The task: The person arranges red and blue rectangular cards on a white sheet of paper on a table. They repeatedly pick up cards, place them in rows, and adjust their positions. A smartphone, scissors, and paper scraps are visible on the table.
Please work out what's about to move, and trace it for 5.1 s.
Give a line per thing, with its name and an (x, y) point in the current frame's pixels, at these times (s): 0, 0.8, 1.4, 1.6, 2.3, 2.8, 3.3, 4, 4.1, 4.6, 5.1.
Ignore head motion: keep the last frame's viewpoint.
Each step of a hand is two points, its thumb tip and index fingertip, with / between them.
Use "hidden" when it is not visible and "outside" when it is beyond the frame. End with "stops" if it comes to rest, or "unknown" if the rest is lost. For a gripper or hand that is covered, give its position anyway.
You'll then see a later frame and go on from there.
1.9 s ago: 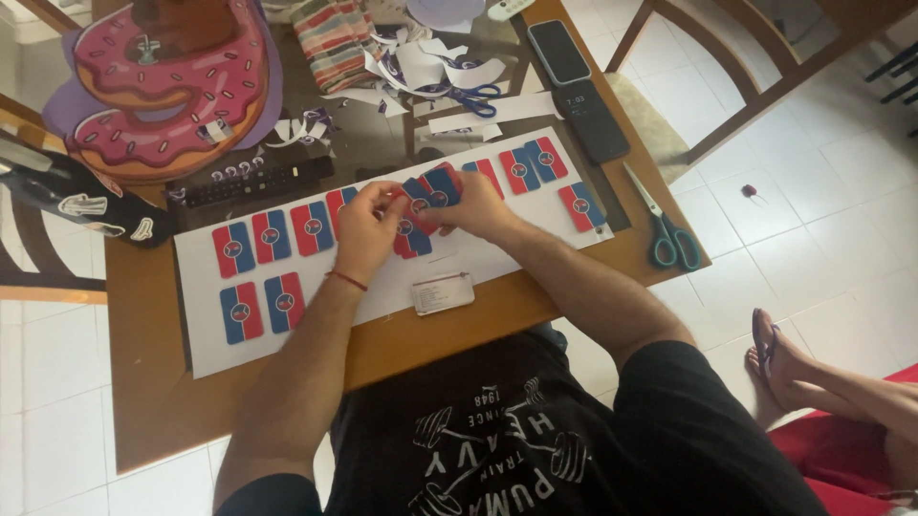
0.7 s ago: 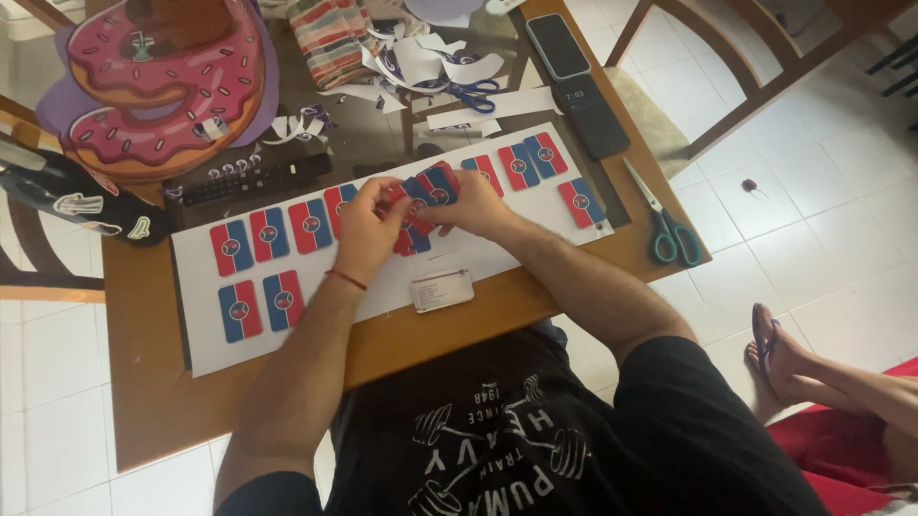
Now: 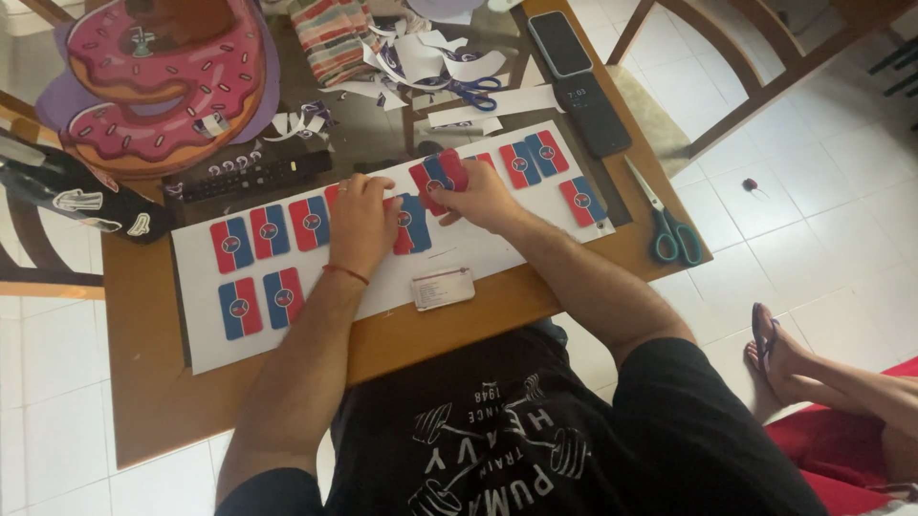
stack of red and blue cards: (443, 175) (447, 173) (440, 183) (437, 186) (446, 174) (439, 185) (445, 175) (436, 190) (437, 193) (445, 176) (443, 182)
left hand: (399, 201)/(392, 188) (401, 207)/(400, 195) (401, 182)/(396, 177) (415, 198)/(407, 189) (406, 214)/(395, 197) (416, 201)/(410, 185) (402, 209)/(397, 198) (417, 198)/(409, 192) (409, 195)/(405, 185) (409, 213)/(397, 201) (405, 184)/(403, 180)
right hand: (432, 194)/(433, 182) (440, 181)/(432, 175) (431, 203)/(431, 185) (422, 214)/(422, 193) (437, 192)/(437, 175) (423, 215)/(425, 192) (434, 186)/(432, 179) (422, 216)/(423, 196) (419, 215)/(423, 205) (437, 184)/(428, 185) (432, 201)/(431, 191)

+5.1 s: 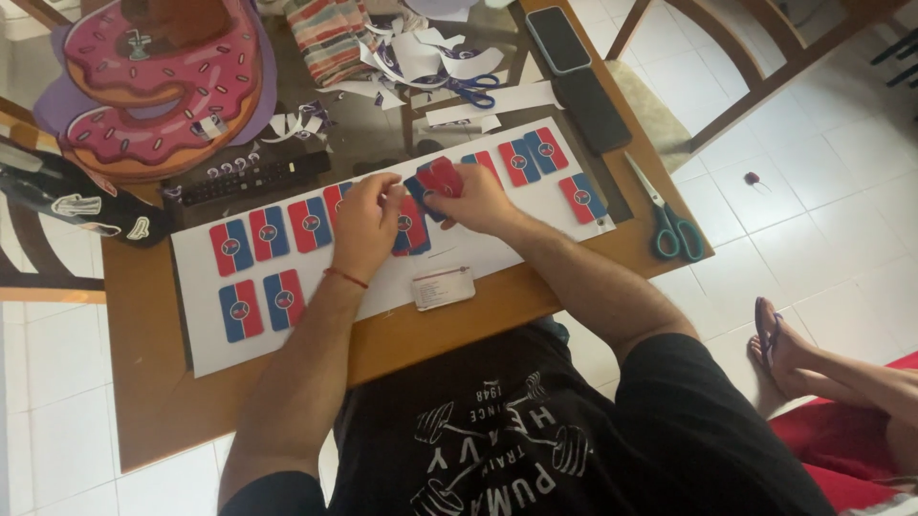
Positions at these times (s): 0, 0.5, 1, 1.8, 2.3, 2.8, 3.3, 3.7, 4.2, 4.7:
stack of red and blue cards: (440, 181) (446, 176) (442, 183) (446, 175) (437, 182) (443, 179) (447, 182) (425, 210) (484, 212) (541, 204)
small pile of red and blue cards: (410, 229) (410, 229) (409, 225) (396, 193) (411, 202) (412, 206) (419, 208) (406, 200) hidden hidden
left hand: (402, 184)/(400, 179) (402, 204)/(401, 193) (418, 253)/(414, 194) (406, 204)/(386, 174) (407, 205)/(419, 184) (409, 210)/(419, 184) (402, 208)/(419, 185) (409, 203)/(403, 169) (419, 200)/(403, 168) (424, 207)/(414, 180)
right hand: (430, 200)/(428, 190) (420, 192)/(431, 186) (425, 200)/(432, 192) (420, 217)/(428, 179) (421, 209)/(425, 182) (425, 213)/(425, 193) (427, 204)/(436, 187) (426, 223)/(420, 198) (489, 238)/(496, 200) (525, 222)/(549, 197)

